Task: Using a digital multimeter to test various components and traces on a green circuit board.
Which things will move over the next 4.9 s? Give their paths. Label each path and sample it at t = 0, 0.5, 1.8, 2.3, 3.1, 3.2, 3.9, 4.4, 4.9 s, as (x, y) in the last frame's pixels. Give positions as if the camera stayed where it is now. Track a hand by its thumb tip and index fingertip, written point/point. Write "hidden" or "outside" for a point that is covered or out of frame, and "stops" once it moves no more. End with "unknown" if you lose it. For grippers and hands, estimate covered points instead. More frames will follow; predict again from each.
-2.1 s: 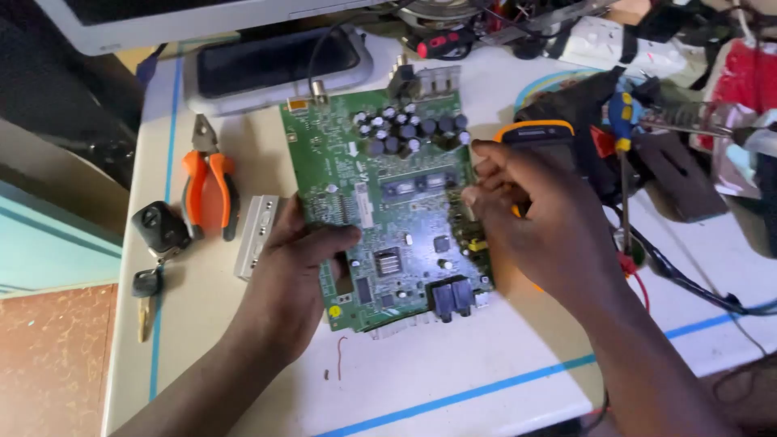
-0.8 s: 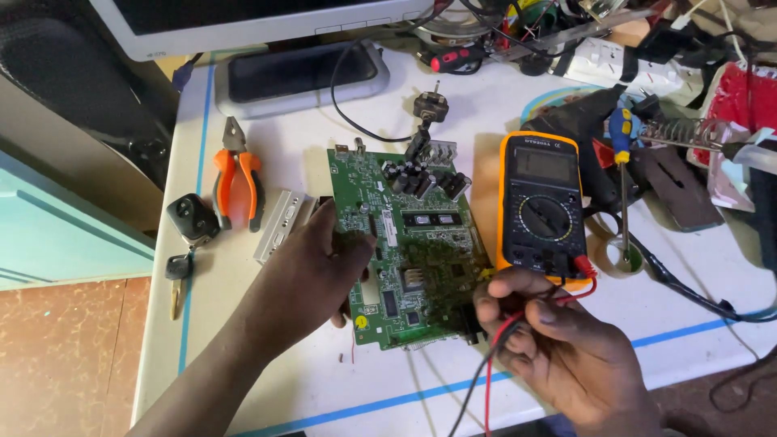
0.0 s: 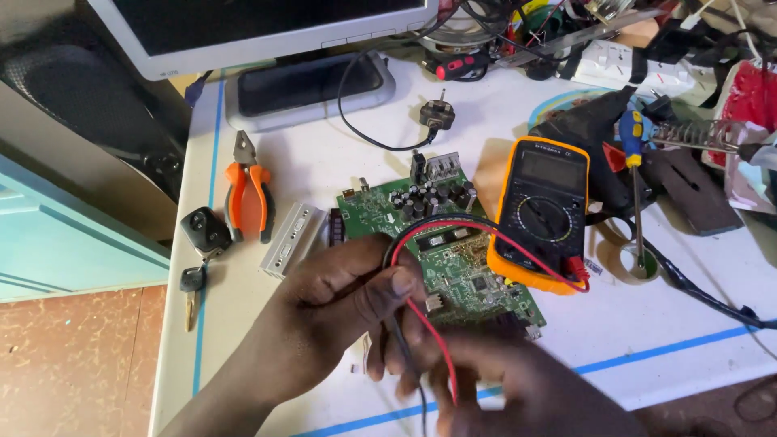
red test lead: (407, 291) (537, 98) (542, 123) (564, 123) (543, 148) (545, 149) (549, 148) stops
black test lead: (395, 303) (508, 108) (462, 114) (495, 123) (454, 141) (455, 141) (461, 144) (476, 134) (480, 136)
left hand: (409, 273)/(411, 305) (416, 278)/(432, 294) (400, 209)/(410, 206) (414, 245)/(417, 236) (402, 225)/(405, 217) (402, 224)/(403, 215) (407, 230)/(410, 222) (422, 255)/(422, 247) (424, 255)/(424, 249)
right hand: (427, 411)/(397, 388) (442, 142)/(416, 161) (448, 244)/(425, 243) (439, 247)/(431, 243) (435, 245)/(427, 235) (434, 249)/(427, 237) (436, 246)/(430, 242) (449, 265)/(449, 268) (451, 264)/(446, 268)

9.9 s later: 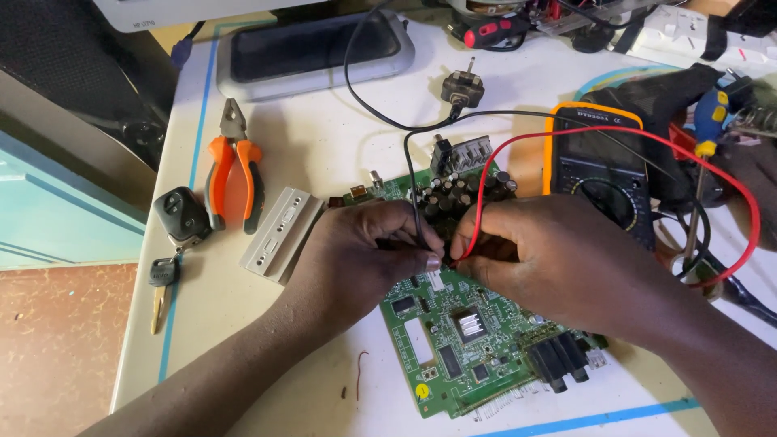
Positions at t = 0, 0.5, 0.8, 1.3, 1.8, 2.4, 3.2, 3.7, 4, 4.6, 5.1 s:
green circuit board: (464, 285) (464, 285) (464, 285) (464, 285) (464, 285) (464, 285) (464, 285) (457, 282) (465, 323) stops
red test lead: (619, 130) (618, 129) (618, 128) (618, 129) (618, 128) (624, 131) (650, 152) (632, 148) (652, 169) (635, 169) (645, 169)
black test lead: (517, 113) (517, 113) (519, 113) (520, 113) (520, 113) (515, 116) (523, 136) (499, 141) (505, 170) (504, 177) (508, 179)
left hand: (440, 259)/(442, 250) (441, 260)/(443, 253) (441, 261)/(443, 252) (442, 260)/(443, 251) (441, 261)/(442, 253) (439, 251)/(430, 241) (418, 371)/(415, 367) (424, 414)/(425, 416) (422, 412)/(423, 401) (442, 374)/(441, 365) (438, 377)/(433, 369)
right hand: (474, 264)/(465, 268) (477, 264)/(467, 268) (484, 263)/(464, 268) (480, 264)/(463, 265) (480, 265)/(464, 267) (466, 265)/(460, 267) (520, 332)/(520, 321) (568, 362)/(566, 355) (553, 394)/(553, 384) (519, 361)/(507, 353) (487, 360)/(491, 346)

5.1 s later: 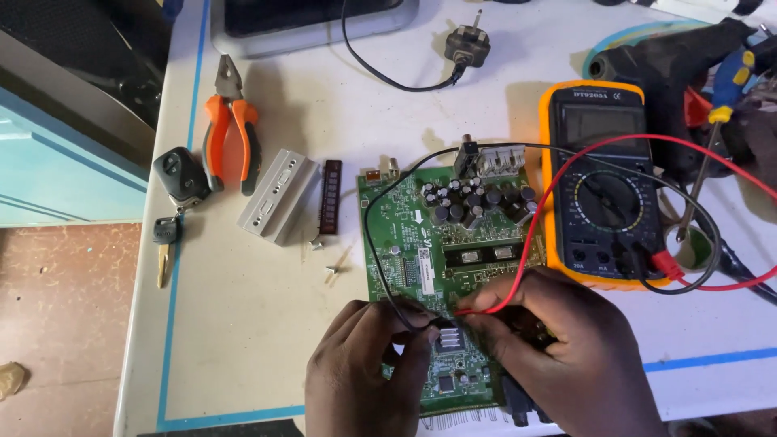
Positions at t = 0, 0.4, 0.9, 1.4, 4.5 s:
red test lead: (643, 136) (651, 138) (644, 131) (625, 112) (632, 136)
black test lead: (504, 144) (509, 145) (494, 124) (480, 102) (460, 120)
left hand: (426, 335)/(421, 327) (425, 333)/(423, 328) (399, 285)/(394, 281) (372, 253)/(376, 258) (342, 386)/(373, 367)
right hand: (472, 320)/(477, 308) (469, 325)/(473, 313) (448, 280)/(440, 271) (437, 243)/(435, 237) (445, 307)/(433, 289)

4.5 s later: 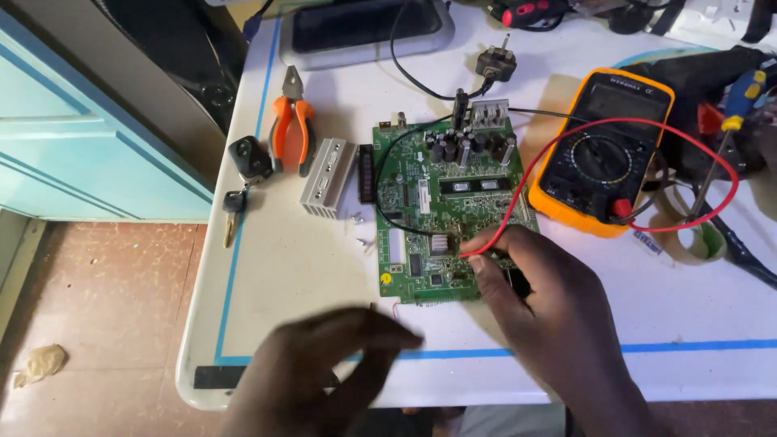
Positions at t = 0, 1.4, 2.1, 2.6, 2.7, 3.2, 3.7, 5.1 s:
red test lead: (637, 120) (618, 112) (633, 107) stops
black test lead: (498, 109) (482, 95) (503, 84) (512, 87) stops
left hand: (390, 316)/(415, 305) (402, 240)/(403, 227) (433, 199)/(453, 159) (438, 213)/(446, 189) stops
right hand: (477, 264)/(467, 253) (487, 244)/(483, 240) (488, 238)/(479, 228) (487, 242)/(481, 232) (487, 242)/(482, 232) (489, 245)/(484, 235) (485, 243)/(480, 232) (483, 243)/(477, 232)

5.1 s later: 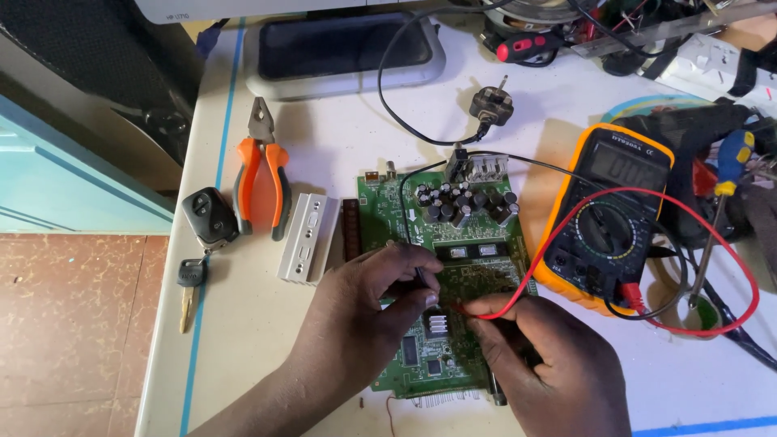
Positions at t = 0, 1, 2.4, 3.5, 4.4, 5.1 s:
red test lead: (649, 191) (653, 190) (608, 180) (610, 167) stops
black test lead: (516, 157) (529, 155) (472, 154) (473, 144) stops
left hand: (424, 295)/(441, 270) (419, 289)/(438, 262) (391, 248)/(407, 244) (413, 230)/(412, 241) (414, 227)/(413, 241) (411, 225)/(412, 235)
right hand: (480, 326)/(472, 312) (464, 276)/(464, 268) (475, 245)/(466, 243) (452, 227)/(448, 217) (453, 229)/(445, 224) (455, 230)/(449, 224)

